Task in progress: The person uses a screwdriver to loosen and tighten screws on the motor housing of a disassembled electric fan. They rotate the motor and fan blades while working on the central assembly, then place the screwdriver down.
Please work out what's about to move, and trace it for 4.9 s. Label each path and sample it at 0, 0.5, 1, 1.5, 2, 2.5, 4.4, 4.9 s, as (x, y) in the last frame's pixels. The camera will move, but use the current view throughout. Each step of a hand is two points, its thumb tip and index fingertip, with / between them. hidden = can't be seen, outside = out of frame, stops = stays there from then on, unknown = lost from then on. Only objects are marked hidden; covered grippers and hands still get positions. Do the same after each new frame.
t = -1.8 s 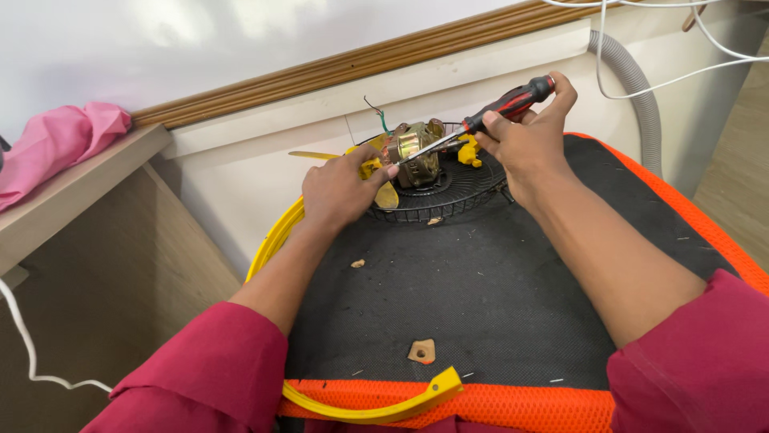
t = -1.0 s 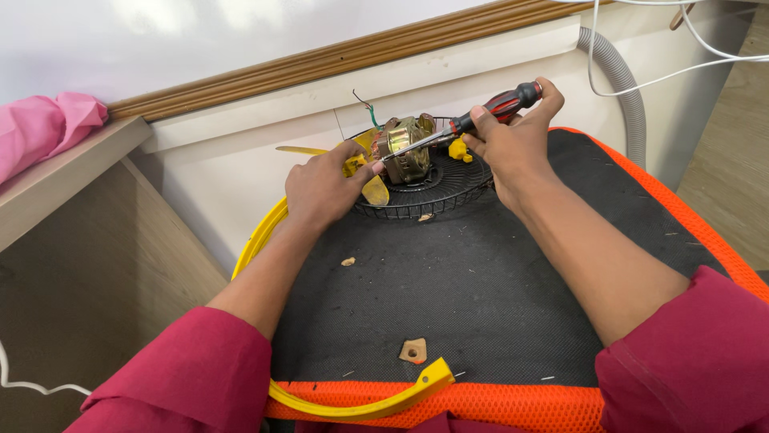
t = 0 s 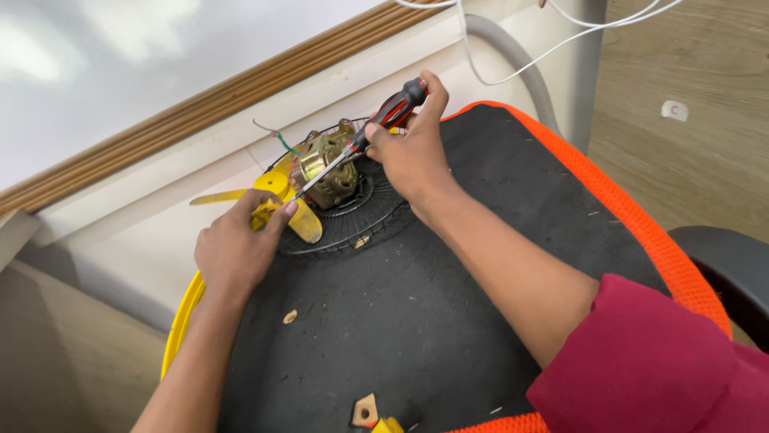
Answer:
red and black screwdriver: (361, 141) (372, 131) (372, 120) (371, 124) (370, 133) (378, 133) hidden hidden
curved yellow plastic fan rim: (180, 319) (200, 290) (278, 216) (277, 220) (211, 285) (284, 218) (192, 321) (191, 321)
left hand: (293, 206)/(268, 204) (300, 205)/(277, 204) (303, 211)/(279, 208) (303, 215)/(279, 213) (305, 212)/(283, 212) (308, 214)/(285, 210) (308, 228)/(301, 215) (304, 228)/(304, 224)
right hand: (373, 129)/(423, 76) (390, 129)/(443, 88) (386, 129)/(440, 83) (387, 127)/(437, 87) (388, 131)/(437, 92) (392, 129)/(442, 91) unknown

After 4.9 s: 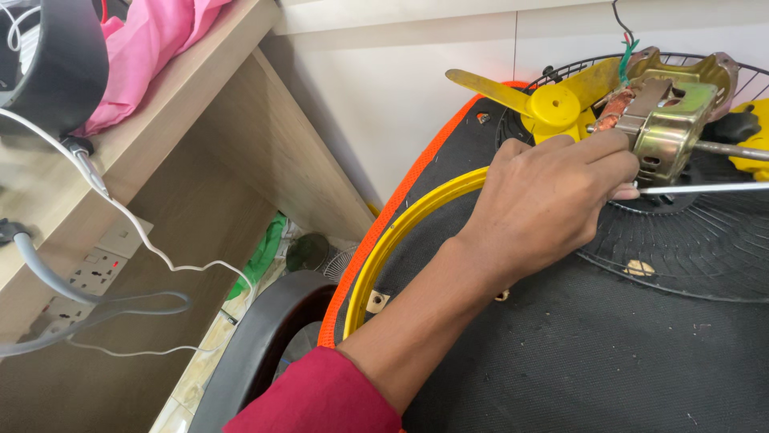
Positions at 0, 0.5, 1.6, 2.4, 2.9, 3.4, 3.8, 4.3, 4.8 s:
red and black screwdriver: hidden (714, 230) outside stops
curved yellow plastic fan rim: (399, 225) (408, 225) (418, 221) (413, 229) (415, 223) (409, 224) (416, 224) (420, 224) (441, 205)
long silver screw: (630, 185) (645, 190) (644, 205) (651, 191) (665, 189) (648, 184) (643, 180) (648, 186) (639, 161)
left hand: (613, 186)/(616, 181) (637, 206)/(620, 171) (627, 201)/(620, 175) (631, 197)/(629, 164) (632, 192)/(636, 169) (628, 196)/(629, 165) (632, 187)/(625, 163) (634, 189)/(631, 165) (609, 169)/(593, 139)

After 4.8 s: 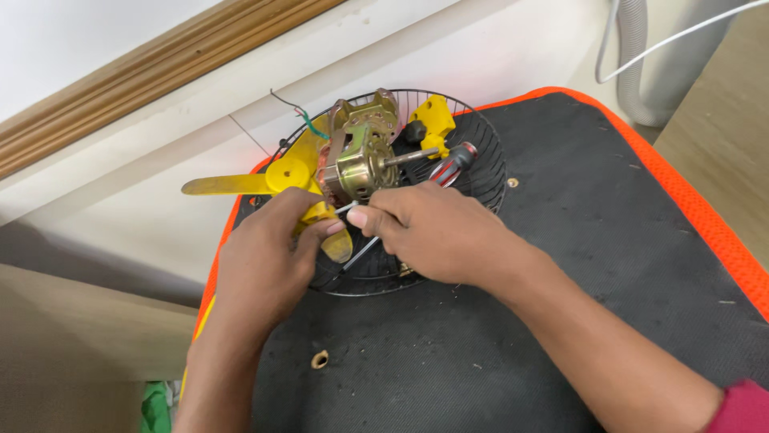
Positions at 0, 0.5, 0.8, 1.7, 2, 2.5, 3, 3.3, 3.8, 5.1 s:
curved yellow plastic fan rim: (202, 325) (197, 298) (188, 310) (200, 320) (201, 318) (212, 308) (197, 342) (198, 343) (194, 344) (191, 358)
left hand: (332, 221)/(314, 202) (327, 208)/(310, 191) (330, 207)/(312, 192) (329, 222)/(309, 199) (331, 222)/(311, 202) (333, 224)/(311, 206) (337, 226)/(318, 205) (339, 224)/(323, 202) (345, 221)/(325, 199) (339, 224)/(330, 194)
right hand: (354, 214)/(385, 234) (353, 207)/(385, 234) (352, 231)/(374, 234) (359, 227)/(381, 239) (357, 218)/(373, 230) (338, 255)/(335, 300) (315, 213)/(314, 241) (344, 176)/(361, 169) (329, 191)/(330, 183) (368, 198)/(382, 218)

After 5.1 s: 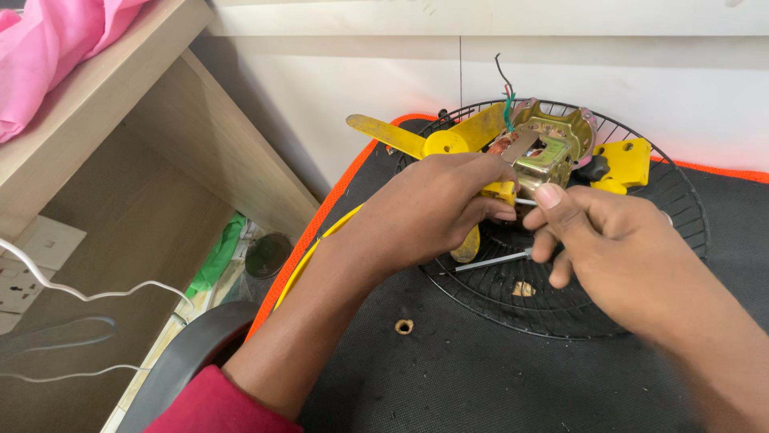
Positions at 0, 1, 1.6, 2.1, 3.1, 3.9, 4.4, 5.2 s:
red and black screwdriver: (524, 254) (524, 254) (524, 254) (524, 254) (524, 254) (524, 254) (572, 242) (740, 223)
curved yellow plastic fan rim: (306, 257) (310, 258) (317, 252) (310, 260) (306, 264) (307, 265) (314, 263) (366, 224)
long silver screw: (525, 202) (530, 211) (540, 214) (540, 214) (541, 213) (537, 226) (544, 227) (563, 191)
left hand: (502, 214)/(511, 178) (510, 223)/(515, 191) (517, 232)/(516, 204) (515, 231)/(521, 193) (521, 238)/(528, 212) (522, 233)/(530, 218) (520, 235)/(530, 219) (551, 202)/(547, 179)
right hand: (544, 202)/(538, 228) (542, 222)/(538, 230) (549, 226)/(560, 254) (564, 214)/(563, 245) (559, 213)/(571, 214) (626, 215)/(624, 219) (647, 206)/(654, 190) outside

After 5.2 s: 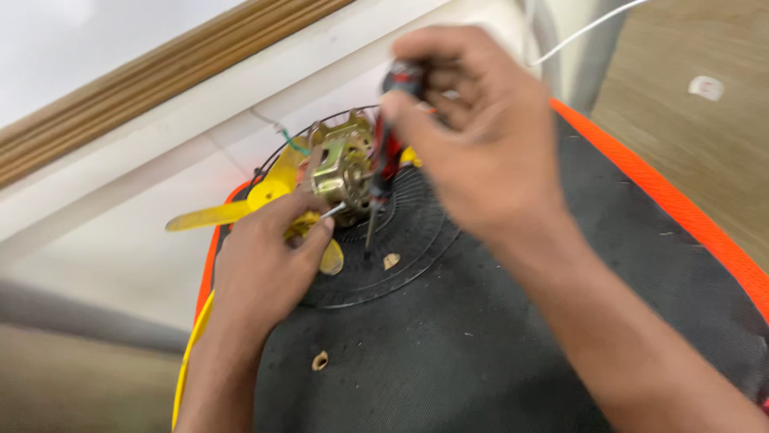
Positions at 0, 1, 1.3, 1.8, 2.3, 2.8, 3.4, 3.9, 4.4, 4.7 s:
red and black screwdriver: (383, 174) (470, 141) (414, 217) (397, 206) (436, 340) (507, 414) outside outside outside outside
curved yellow plastic fan rim: (195, 337) (287, 216) (293, 211) (284, 207) outside (159, 408) (166, 419) (168, 402) stops
long silver screw: (334, 210) (326, 195) (331, 192) (333, 202) (336, 215) (328, 219) (348, 233) (334, 222) (330, 214) (325, 220)
left hand: (330, 223)/(321, 209) (321, 207)/(314, 195) (320, 203)/(315, 196) (313, 204)/(308, 202) (337, 232)/(322, 208) (325, 228)/(313, 214) (348, 242)/(340, 225) (337, 229)/(328, 223) (332, 225)/(321, 217) (327, 226)/(317, 216)
right hand: (385, 104)/(400, 49) (450, 82)/(499, 52) (327, 155)/(336, 112) (317, 193)/(316, 152) (332, 190)/(344, 163) (483, 93)/(520, 52) (525, 117)/(553, 103) (473, 135)/(540, 87) (453, 137)/(531, 77) (453, 143)/(525, 79)

